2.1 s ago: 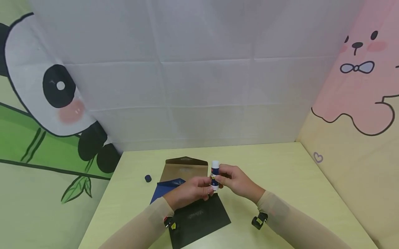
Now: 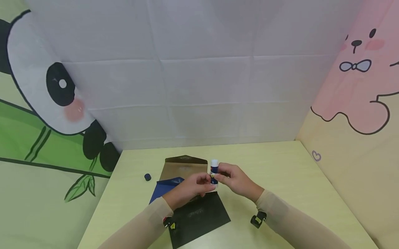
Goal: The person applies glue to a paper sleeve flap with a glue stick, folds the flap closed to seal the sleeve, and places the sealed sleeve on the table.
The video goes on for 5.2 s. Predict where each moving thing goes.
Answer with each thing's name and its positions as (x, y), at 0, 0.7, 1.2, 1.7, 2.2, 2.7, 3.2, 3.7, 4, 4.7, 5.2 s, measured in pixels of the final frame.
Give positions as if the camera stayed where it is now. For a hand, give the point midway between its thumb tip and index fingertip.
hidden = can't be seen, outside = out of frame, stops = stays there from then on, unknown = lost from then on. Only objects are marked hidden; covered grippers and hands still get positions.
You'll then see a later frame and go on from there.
blue and white glue stick: (214, 174) (214, 175) (214, 174) (214, 175) (215, 174) (216, 174) (218, 172) (222, 173) (220, 175) (222, 179) (225, 180)
black paper envelope: (199, 215) (199, 215) (199, 215) (199, 215) (199, 215) (199, 215) (199, 215) (199, 215) (199, 215) (201, 217) (215, 207)
left hand: (209, 185) (210, 186) (209, 187) (209, 188) (209, 188) (210, 187) (207, 189) (188, 192) (180, 196) (183, 198) (200, 190)
right hand: (207, 176) (207, 177) (207, 177) (207, 178) (208, 177) (209, 176) (211, 172) (214, 174) (212, 176) (214, 179) (217, 181)

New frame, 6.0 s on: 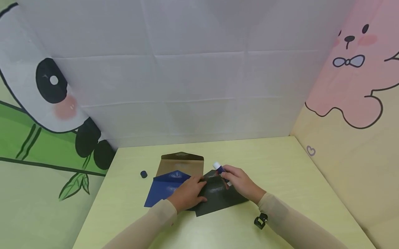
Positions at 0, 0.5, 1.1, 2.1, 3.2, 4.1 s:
blue and white glue stick: (223, 174) (223, 171) (214, 181) (218, 177) (225, 169) (214, 179)
left hand: (202, 190) (201, 194) (200, 198) (201, 195) stops
right hand: (214, 174) (214, 172) (207, 185) (211, 181) (217, 172) (206, 182)

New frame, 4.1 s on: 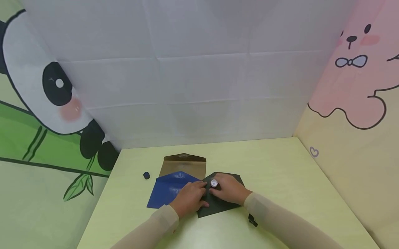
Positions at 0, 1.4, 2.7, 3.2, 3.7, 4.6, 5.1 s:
blue and white glue stick: (214, 185) (228, 180) (211, 185) (217, 183) (224, 181) (230, 178) (232, 176)
right hand: (206, 188) (220, 183) (204, 188) (209, 186) (216, 184) (222, 180) (223, 177)

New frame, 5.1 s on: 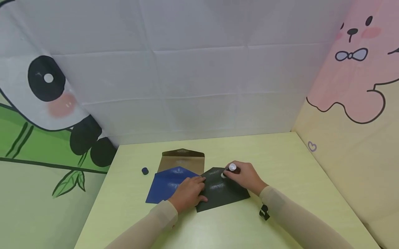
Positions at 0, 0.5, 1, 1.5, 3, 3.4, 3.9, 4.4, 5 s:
blue and white glue stick: (229, 171) (234, 169) (234, 179) (239, 186) (238, 190) (237, 189) (238, 187) (246, 181) (247, 182)
left hand: (200, 196) (201, 196) (200, 195) (203, 191) (218, 185) (216, 188) (213, 188) (209, 189) (204, 189)
right hand: (220, 172) (225, 169) (230, 181) (234, 188) (230, 189) (230, 189) (231, 187) (238, 183) (240, 182)

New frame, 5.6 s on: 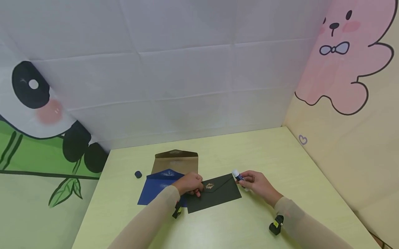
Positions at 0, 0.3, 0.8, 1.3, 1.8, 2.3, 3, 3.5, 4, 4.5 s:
left hand: (195, 187) (199, 188) (206, 189) (205, 189) (202, 190) (199, 189) (197, 189) (196, 188) (203, 188) (205, 188)

